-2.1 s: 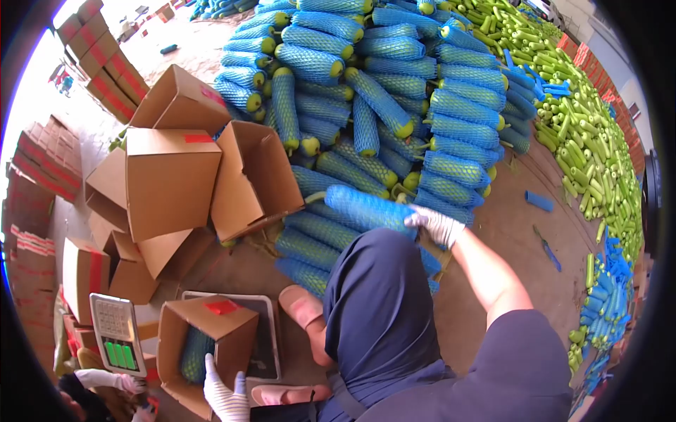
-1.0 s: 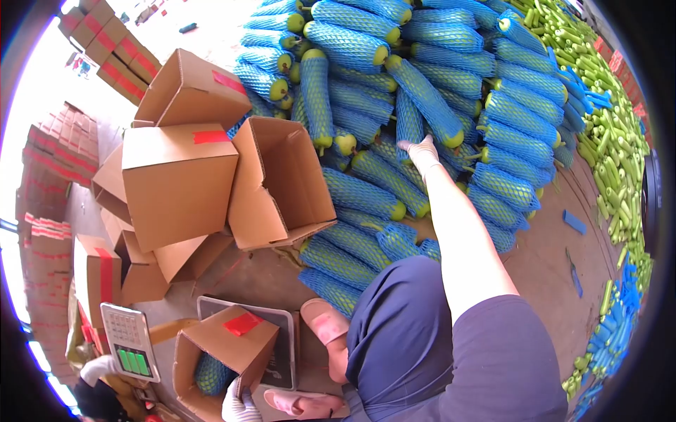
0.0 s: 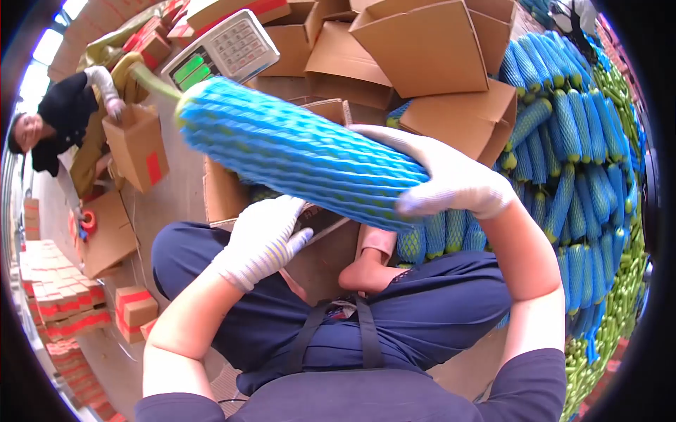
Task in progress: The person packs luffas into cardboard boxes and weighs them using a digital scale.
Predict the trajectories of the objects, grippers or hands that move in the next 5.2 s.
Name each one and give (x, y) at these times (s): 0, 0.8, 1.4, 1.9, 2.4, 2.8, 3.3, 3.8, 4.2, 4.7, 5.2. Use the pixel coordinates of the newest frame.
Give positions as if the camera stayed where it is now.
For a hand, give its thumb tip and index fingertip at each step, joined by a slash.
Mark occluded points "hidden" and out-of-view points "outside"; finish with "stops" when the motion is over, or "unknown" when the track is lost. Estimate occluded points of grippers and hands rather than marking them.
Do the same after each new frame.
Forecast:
open cardboard box with red tape: (269, 179) (273, 168) (273, 168) (271, 182) (264, 177) (251, 169) (274, 167) (284, 165) (202, 204) (171, 266) (129, 246)
luffa in blue foam net: (301, 153) (263, 181) (268, 184) (281, 212) (321, 188) (303, 190) (303, 190) (303, 190) (217, 229) (158, 259) (169, 276)
left hand: (305, 231)/(305, 198) (171, 194)/(190, 193) (173, 164)/(176, 154) (217, 173)/(219, 169) (220, 171)/(222, 161) (201, 138)/(203, 133) (269, 191)/(274, 160) (265, 231)/(256, 220) (160, 237)/(154, 237) (177, 268)/(174, 270) (224, 297)/(218, 288)
right hand: (402, 214)/(355, 133) (299, 161)/(289, 125) (242, 209)/(222, 171) (256, 229)/(249, 208) (255, 214)/(258, 206) (258, 178)/(253, 159) (402, 170)/(401, 159) (394, 204)/(404, 185) (394, 210)/(403, 194) (389, 219)/(393, 201) (389, 229)/(394, 213)

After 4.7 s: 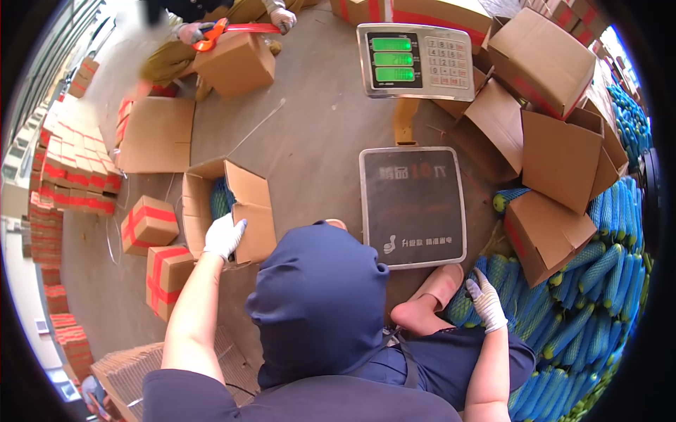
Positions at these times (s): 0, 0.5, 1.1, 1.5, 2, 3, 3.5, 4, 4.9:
open cardboard box with red tape: (229, 211) (192, 166) stops
luffa in blue foam net: (222, 198) (223, 221) (223, 221) (223, 221) (223, 221) (223, 221) (223, 221) (223, 221) hidden
left hand: (246, 223)/(238, 221) (275, 272)/(270, 259) (266, 166)/(255, 154) (300, 264)/(280, 244) (257, 206)/(221, 187) outside (502, 12)/(508, 33) (531, 69)/(505, 44) unknown
right hand: (469, 283)/(476, 269) (465, 291)/(471, 279) (463, 286)/(471, 274) (461, 293)/(469, 275) (451, 296)/(458, 282) (450, 293)/(459, 279) (423, 321)/(436, 308) (414, 340)/(417, 329) (408, 315)/(427, 317)

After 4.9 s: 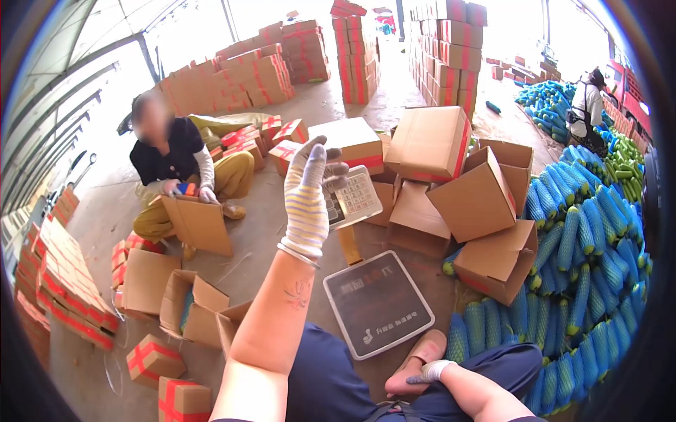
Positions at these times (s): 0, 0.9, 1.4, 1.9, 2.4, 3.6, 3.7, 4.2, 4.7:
left hand: (316, 150)/(323, 142) (340, 164)/(344, 157) (314, 150)/(326, 147) (310, 159)/(321, 161) (309, 154)/(323, 156) (318, 165)/(330, 168) (317, 165)/(328, 168) (330, 167)/(339, 171) (389, 199)/(391, 196)
right hand: (408, 381)/(429, 379) (407, 372)/(420, 375) (408, 373)/(424, 374) (407, 371)/(425, 373) (407, 374)/(425, 376) (406, 383)/(425, 377) (405, 384)/(425, 376) (415, 380)/(423, 381) (418, 349)/(427, 347)

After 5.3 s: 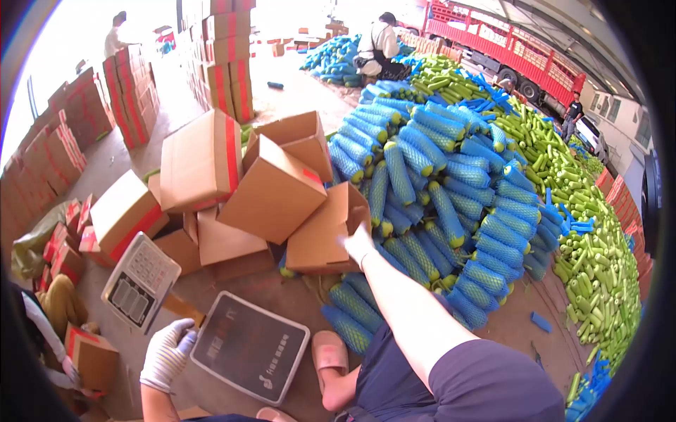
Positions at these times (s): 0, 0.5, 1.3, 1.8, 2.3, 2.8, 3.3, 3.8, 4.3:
open cardboard box with red tape: (328, 229) (374, 248) (219, 346) (228, 348) (220, 355) (232, 342) (240, 333) (237, 338) (229, 337)
luffa in blue foam net: hidden hidden hidden hidden hidden (400, 311) (422, 323) (448, 296) (387, 258)
left hand: (193, 336)/(191, 325) (179, 326)/(177, 313) (53, 336)/(42, 309) (180, 361)/(169, 326) (259, 372)/(226, 339) (244, 370)/(228, 348) (242, 365)/(230, 344) (237, 366)/(228, 343) (238, 378)/(238, 366)
right hand: (338, 235)/(356, 226) (413, 272)/(419, 268) (272, 340)/(273, 342) (275, 341)/(268, 343) (318, 332)/(301, 295) (416, 324)/(412, 314) (411, 325)/(420, 309) (467, 295)/(436, 298) (413, 292)/(372, 263)

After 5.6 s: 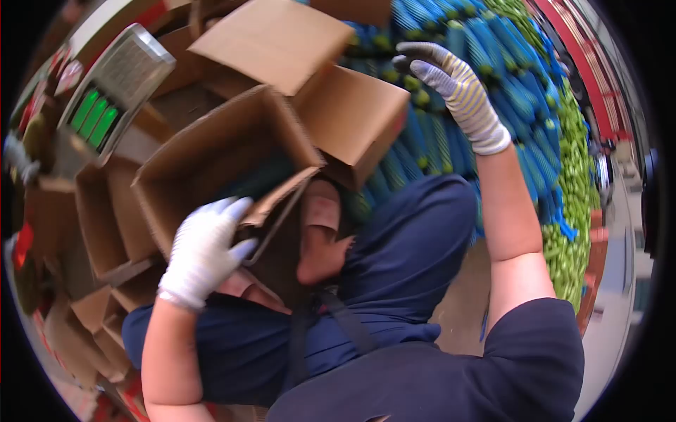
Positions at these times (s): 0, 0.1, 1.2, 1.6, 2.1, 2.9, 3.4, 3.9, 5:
open cardboard box with red tape: (227, 174) (240, 172) (257, 170) (270, 171) (267, 175) (269, 169) (234, 169) (216, 176) (283, 179)
luffa in blue foam net: hidden hidden (383, 166) (467, 169) (426, 157) (432, 141) stops
luffa in blue foam net: hidden hidden (467, 212) (467, 212) (467, 212) (447, 219) (432, 129) (201, 175) hidden
luffa in blue foam net: (418, 245) (418, 245) (418, 245) (418, 245) (418, 245) (418, 245) hidden hidden (415, 230)
left hand: (247, 242)/(245, 201) (248, 248)/(249, 200) (245, 249)/(223, 200) (250, 228)/(231, 181) (251, 235)/(238, 190) (251, 216)/(232, 172) (276, 245)/(263, 210) (251, 225)/(255, 203) (247, 188)/(250, 152)
right hand: (409, 74)/(395, 60) (437, 125)/(436, 115) (398, 181)/(400, 180) (493, 209)/(471, 201) (446, 175)/(437, 178) (435, 231)/(435, 228) (455, 193)/(418, 137) (233, 165)/(215, 152) (412, 248)/(426, 231)

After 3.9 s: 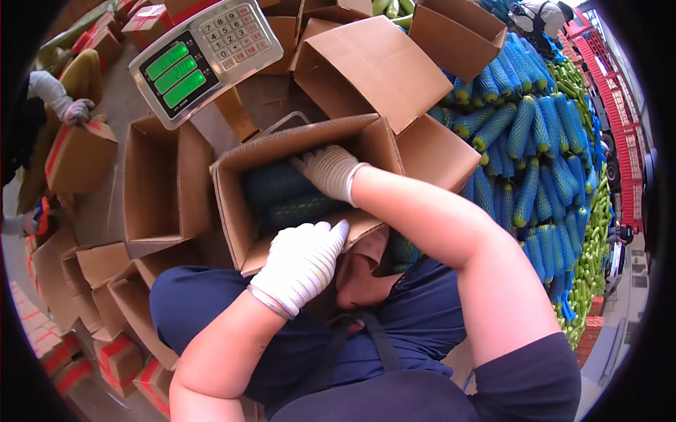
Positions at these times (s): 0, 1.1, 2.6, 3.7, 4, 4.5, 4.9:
open cardboard box with red tape: (306, 190) (376, 216) (364, 208) (378, 211) (355, 204) (335, 191) (314, 196)
luffa in blue foam net: (510, 283) (510, 283) (509, 285) (471, 297) (471, 297) hidden hidden
luffa in blue foam net: (519, 288) (519, 288) (519, 288) (497, 277) (491, 279) (594, 227) (311, 211)
left hand: (331, 250)/(339, 229) (363, 224)/(371, 188) (342, 232)/(344, 196) (372, 232)/(361, 198) (318, 235)/(323, 197) (343, 259)/(348, 234) (307, 261)/(310, 244)
right hand: (314, 179)/(297, 159) (434, 296)/(450, 284) (483, 282)/(490, 283) (469, 284)/(482, 282) (471, 287)/(469, 287) (563, 251)/(537, 177) (341, 225)/(311, 193)

